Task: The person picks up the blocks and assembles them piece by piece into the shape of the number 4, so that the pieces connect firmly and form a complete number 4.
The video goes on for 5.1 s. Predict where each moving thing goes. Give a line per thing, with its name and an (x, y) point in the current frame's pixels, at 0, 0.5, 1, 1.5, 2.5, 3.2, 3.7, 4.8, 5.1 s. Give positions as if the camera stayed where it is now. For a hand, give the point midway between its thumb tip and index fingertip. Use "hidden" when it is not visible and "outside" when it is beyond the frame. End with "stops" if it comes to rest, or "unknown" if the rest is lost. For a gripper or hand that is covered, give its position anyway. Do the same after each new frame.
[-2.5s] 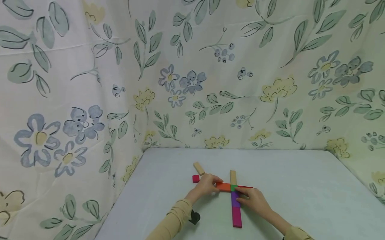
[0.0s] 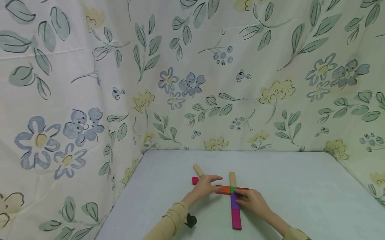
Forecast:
light blue cube block: hidden (203, 188) (203, 188) (203, 188) (203, 186) (203, 187) (204, 188) (204, 183) (205, 179)
left hand: (223, 185) (214, 181) (206, 177) (200, 185) (203, 188) (204, 188) (204, 190) (204, 185) (205, 180)

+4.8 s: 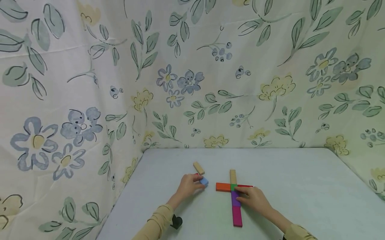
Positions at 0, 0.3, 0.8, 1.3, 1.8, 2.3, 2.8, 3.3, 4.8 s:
light blue cube block: (204, 181) (205, 177) (206, 170) (208, 166) (209, 172) (210, 176) (211, 179) (210, 182) (212, 184)
left hand: (204, 183) (205, 178) (206, 172) (208, 168) (210, 173) (211, 177) (211, 181) (211, 184) (212, 186)

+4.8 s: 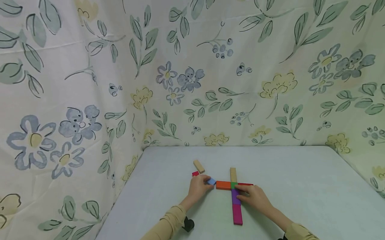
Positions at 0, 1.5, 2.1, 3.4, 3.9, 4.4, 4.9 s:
natural wood rectangular block: (199, 166) (199, 166) (199, 166) (200, 166) (201, 165) (203, 163) (208, 161)
left hand: (212, 184) (208, 170) (195, 163) (198, 168) (199, 166) (201, 164) (206, 161)

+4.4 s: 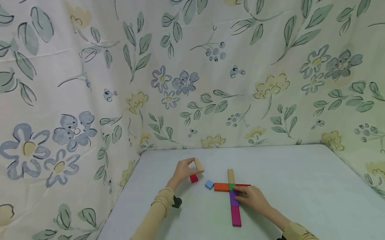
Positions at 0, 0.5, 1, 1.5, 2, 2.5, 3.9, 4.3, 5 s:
natural wood rectangular block: (199, 165) (204, 163) (209, 160) (211, 156) (213, 160) (214, 167) (215, 173) stops
left hand: (198, 166) (203, 163) (208, 161) (209, 156) (212, 161) (214, 167) (215, 174) stops

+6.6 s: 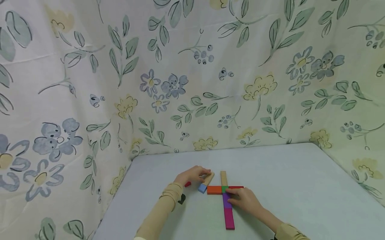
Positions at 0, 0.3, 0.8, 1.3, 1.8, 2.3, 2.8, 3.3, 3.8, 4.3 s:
red cube block: (188, 184) (188, 184) (188, 184) (188, 184) (188, 184) (188, 184) (187, 182) (187, 182) (188, 179) (190, 171)
left hand: (208, 179) (208, 178) (208, 173) (201, 170) (186, 171) (183, 182) (186, 184) (186, 184) (187, 180) (190, 172)

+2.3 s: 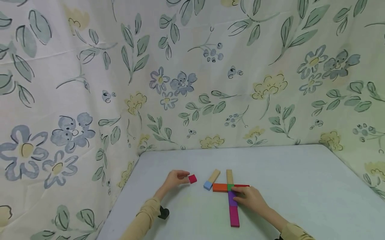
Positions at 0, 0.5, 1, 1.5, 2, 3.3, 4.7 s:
red cube block: (192, 179) (193, 179) (194, 179) (194, 176) (197, 168) (205, 156) (219, 162)
left hand: (189, 178) (192, 180) (193, 180) (193, 177) (196, 169) (204, 157) (217, 162)

